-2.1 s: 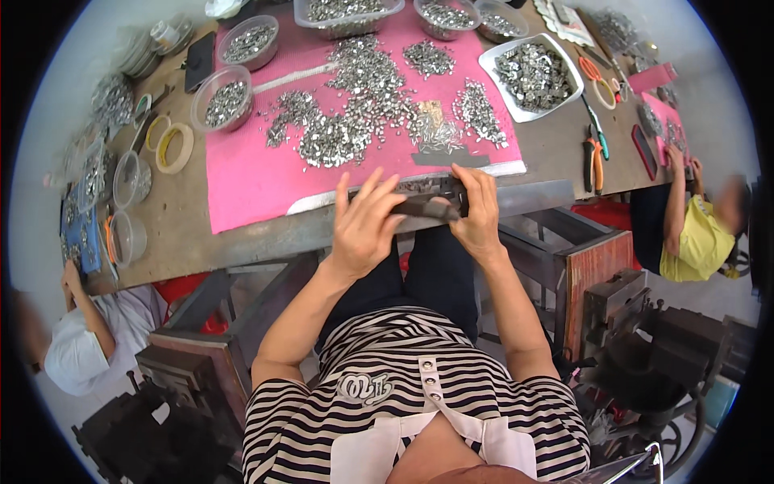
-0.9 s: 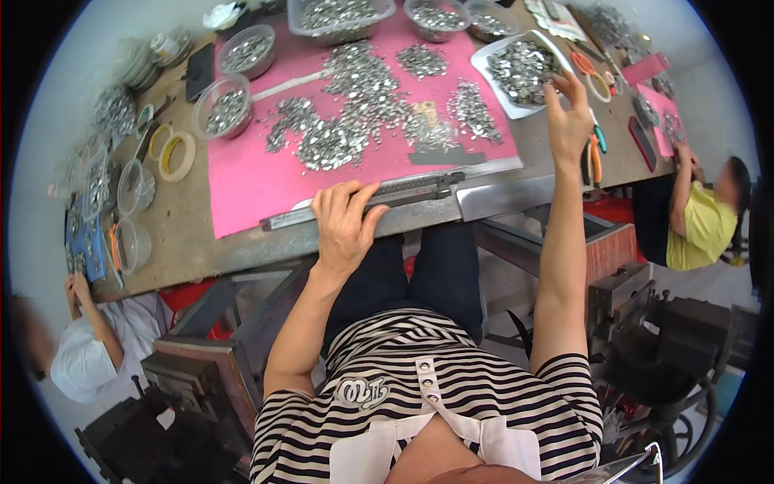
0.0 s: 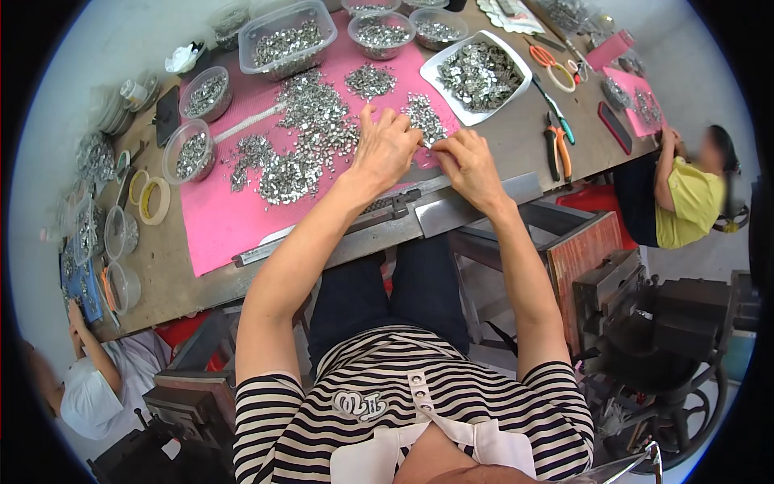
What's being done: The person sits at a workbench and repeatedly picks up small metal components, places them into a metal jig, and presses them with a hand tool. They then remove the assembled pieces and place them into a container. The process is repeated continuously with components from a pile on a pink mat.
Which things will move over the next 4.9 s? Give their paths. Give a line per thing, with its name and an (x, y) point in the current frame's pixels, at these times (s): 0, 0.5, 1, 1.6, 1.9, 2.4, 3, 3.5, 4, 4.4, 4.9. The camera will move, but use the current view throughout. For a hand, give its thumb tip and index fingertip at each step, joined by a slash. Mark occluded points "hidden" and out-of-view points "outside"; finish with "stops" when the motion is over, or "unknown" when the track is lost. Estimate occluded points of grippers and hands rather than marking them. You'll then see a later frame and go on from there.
left hand: (415, 146)/(416, 142) (393, 160)/(392, 155) (378, 209)/(376, 203) (404, 145)/(405, 138) (405, 143)/(404, 139) (408, 141)/(406, 135) (371, 211)/(368, 205) (375, 209)/(370, 200) (306, 204)/(293, 174) (297, 215)/(292, 197) (298, 199)/(294, 195)
right hand: (438, 156)/(438, 150) (433, 159)/(435, 155) (395, 207)/(395, 201) (419, 143)/(418, 139) (418, 142)/(421, 138) (404, 197)/(404, 189) (396, 200)/(392, 193) (390, 205)/(391, 193) (363, 179)/(359, 174) (350, 175)/(347, 169) (356, 174)/(353, 170)

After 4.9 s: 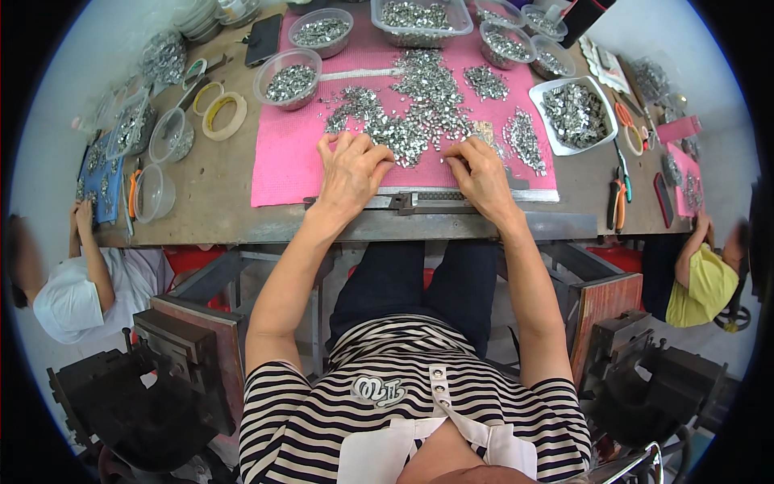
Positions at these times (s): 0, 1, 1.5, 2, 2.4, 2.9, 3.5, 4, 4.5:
left hand: (387, 164)/(386, 159) (415, 198)/(414, 192) (358, 164)/(351, 160) (357, 160)/(353, 157) (414, 192)/(414, 188) (428, 199)/(426, 195) (421, 194)/(427, 188) (432, 199)/(428, 191) (428, 200)/(428, 191)
right hand: (450, 161)/(449, 156) (434, 201)/(435, 195) (429, 154)/(421, 142) (444, 158)/(442, 152) (441, 157)/(445, 152) (446, 164)/(451, 160) (440, 202)/(444, 196) (444, 166)/(444, 161) (431, 154)/(434, 152)

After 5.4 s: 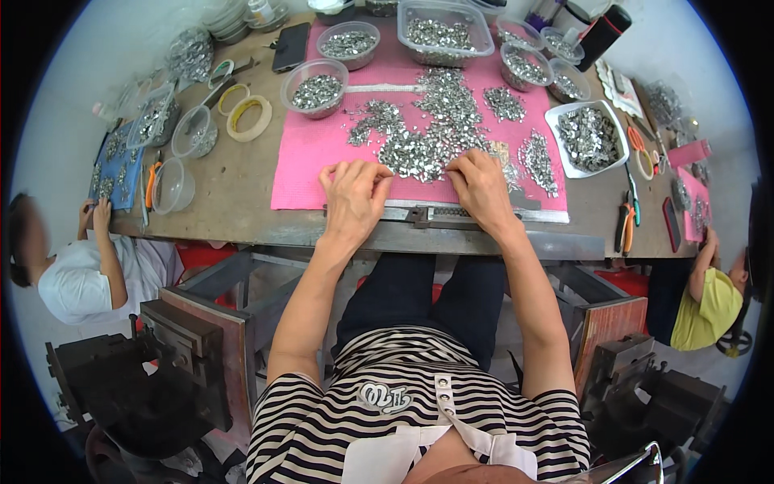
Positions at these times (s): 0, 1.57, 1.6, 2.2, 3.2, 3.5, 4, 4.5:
left hand: (388, 180)/(386, 175) (388, 183)/(389, 180) (389, 183)/(389, 180) (390, 180)/(391, 176) (395, 182)/(393, 181) (431, 200)/(430, 197) (456, 215)/(458, 211) (429, 208)/(430, 203)
right hand: (452, 175)/(452, 171) (458, 175)/(458, 171) (459, 176)/(459, 171) (472, 208)/(476, 204) (462, 182)/(465, 180) (477, 216)/(481, 211) (478, 203)/(479, 198) (447, 178)/(451, 176)

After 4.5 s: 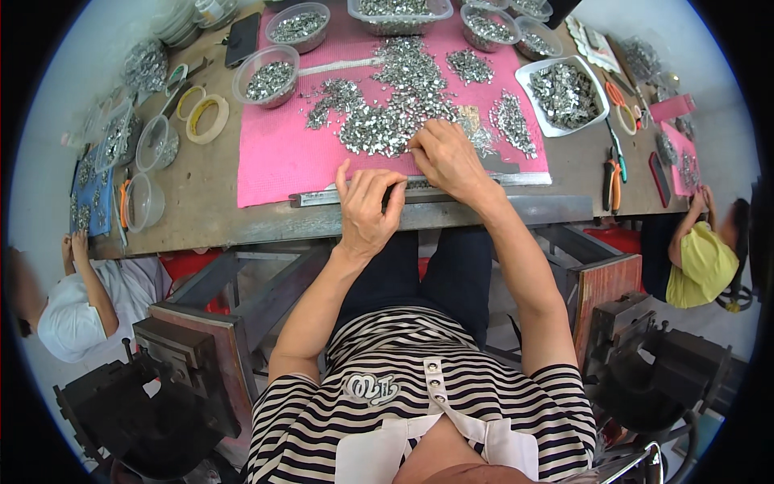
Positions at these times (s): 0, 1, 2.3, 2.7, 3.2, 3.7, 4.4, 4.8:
left hand: (400, 183)/(400, 179) (439, 190)/(441, 182) (414, 190)/(408, 174) (391, 213)/(377, 203) (391, 199)/(378, 185) (397, 175)/(392, 139) (399, 180)/(400, 161) (410, 156)/(406, 148)
right hand: (416, 150)/(421, 147) (469, 182)/(471, 177) (473, 191)/(479, 178) (467, 210)/(482, 197) (473, 202)/(482, 181) (432, 144)/(421, 124) (455, 162)/(449, 152) (431, 151)/(433, 145)

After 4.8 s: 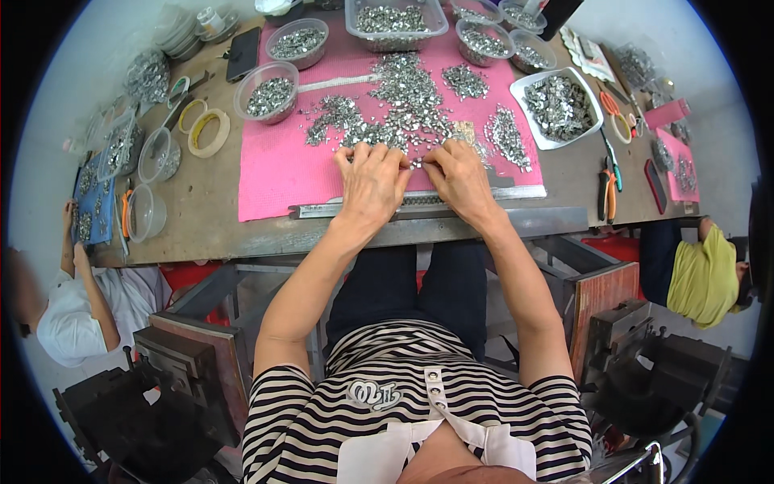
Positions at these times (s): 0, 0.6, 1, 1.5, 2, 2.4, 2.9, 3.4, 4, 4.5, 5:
left hand: (407, 171)/(402, 164) (405, 167)/(405, 161) (406, 168)/(406, 162) (400, 204)/(397, 196) (401, 202)/(400, 195) (407, 202)/(403, 196) (406, 201)/(402, 196) (406, 194)/(405, 187) (403, 164)/(401, 160) (402, 174)/(401, 169) (400, 179)/(400, 175)
right hand: (427, 166)/(429, 160) (426, 162)/(425, 156) (425, 163)/(426, 157) (426, 202)/(429, 195) (428, 200)/(426, 189) (425, 169)/(426, 163) (428, 201)/(429, 195) (423, 164)/(419, 156) (431, 195)/(433, 192) (433, 157)/(434, 154) (436, 197)/(438, 195)

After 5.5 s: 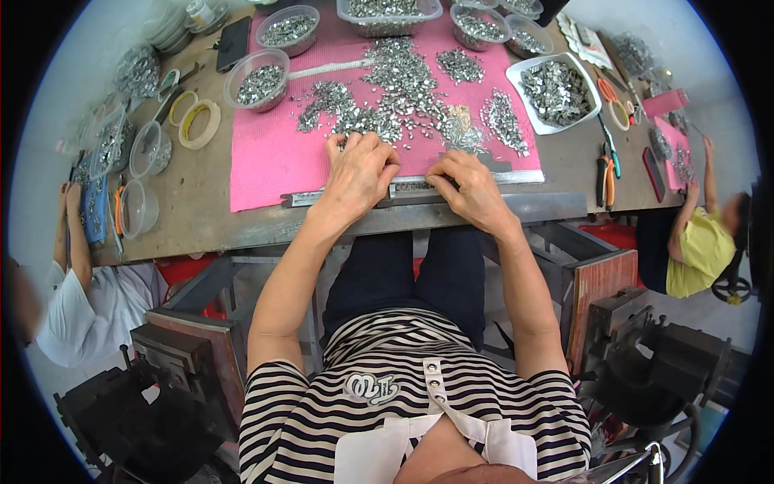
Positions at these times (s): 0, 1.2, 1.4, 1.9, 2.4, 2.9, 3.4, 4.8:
left hand: (396, 165)/(391, 162) (426, 184)/(419, 176) (423, 177)/(417, 169) (407, 150)/(405, 143) (410, 158)/(402, 153) (402, 160)/(396, 156) (408, 164)/(406, 161) (445, 189)/(440, 177)
right hand: (432, 179)/(434, 175) (437, 140)/(436, 134) (432, 143)/(432, 138) (442, 167)/(446, 162) (444, 174)/(445, 169) (431, 139)/(435, 137) (453, 168)/(455, 166) (441, 136)/(445, 135)

